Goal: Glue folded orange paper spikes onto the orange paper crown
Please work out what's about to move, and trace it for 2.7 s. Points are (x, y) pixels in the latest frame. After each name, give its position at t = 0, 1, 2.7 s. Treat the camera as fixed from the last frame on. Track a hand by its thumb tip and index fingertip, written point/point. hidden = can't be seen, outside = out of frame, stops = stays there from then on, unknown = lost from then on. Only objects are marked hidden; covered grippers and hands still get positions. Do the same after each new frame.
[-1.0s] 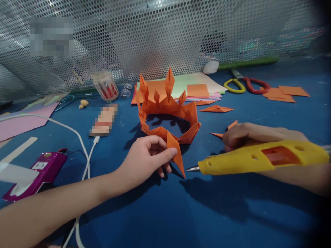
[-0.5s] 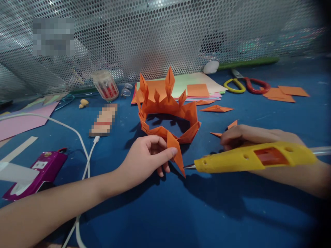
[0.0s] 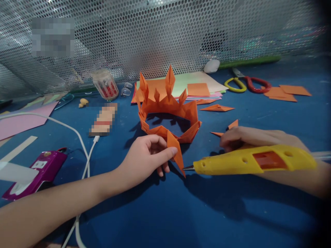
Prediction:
yellow hot glue gun: (253, 161) (257, 166) (260, 165)
folded orange paper spike: (175, 151) (175, 150) (180, 156)
left hand: (179, 149)/(169, 154) (184, 151)/(170, 155) (189, 156)/(176, 158)

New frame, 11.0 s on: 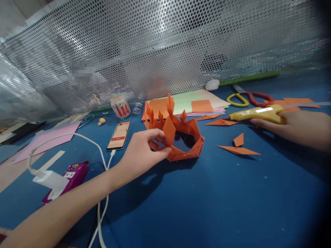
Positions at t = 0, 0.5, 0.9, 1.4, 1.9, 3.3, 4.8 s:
folded orange paper spike: (169, 131) (170, 131) (171, 131) (172, 133) (173, 132) (163, 126) (176, 128)
left hand: (168, 149)/(170, 148) (171, 150)/(169, 151) (171, 149)/(170, 147) (168, 149)/(168, 151) (170, 149)/(168, 152) (156, 142)/(161, 137) (182, 171)/(186, 177)

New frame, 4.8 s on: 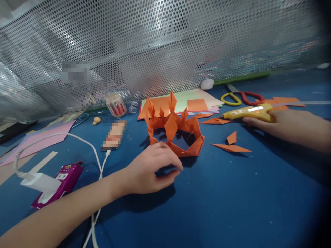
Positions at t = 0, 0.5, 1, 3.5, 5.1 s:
yellow hot glue gun: hidden (256, 114) (256, 117) (257, 116) (237, 154)
folded orange paper spike: (231, 148) (231, 148) (232, 148) (187, 167) (182, 165)

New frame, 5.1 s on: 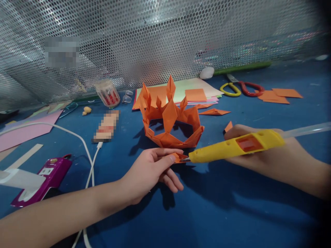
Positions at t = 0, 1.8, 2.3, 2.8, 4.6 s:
yellow hot glue gun: (239, 146) hidden hidden (256, 163) (253, 108)
left hand: (175, 156)/(186, 153) (174, 157)/(186, 153) (175, 155)/(185, 152) (174, 152)/(184, 149) (180, 155)/(177, 156)

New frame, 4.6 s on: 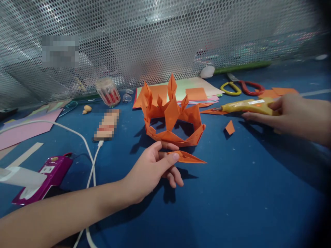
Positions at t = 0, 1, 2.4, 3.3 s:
yellow hot glue gun: (253, 106) (261, 110) stops
folded orange paper spike: (183, 158) (198, 165) (199, 169) (196, 172)
left hand: (182, 152)/(179, 153) (204, 171)/(188, 166) (208, 177)/(195, 172) (196, 175)/(192, 180)
right hand: (239, 112)/(268, 117) (199, 169)/(196, 158) (201, 176)/(197, 179) (196, 177)/(199, 178)

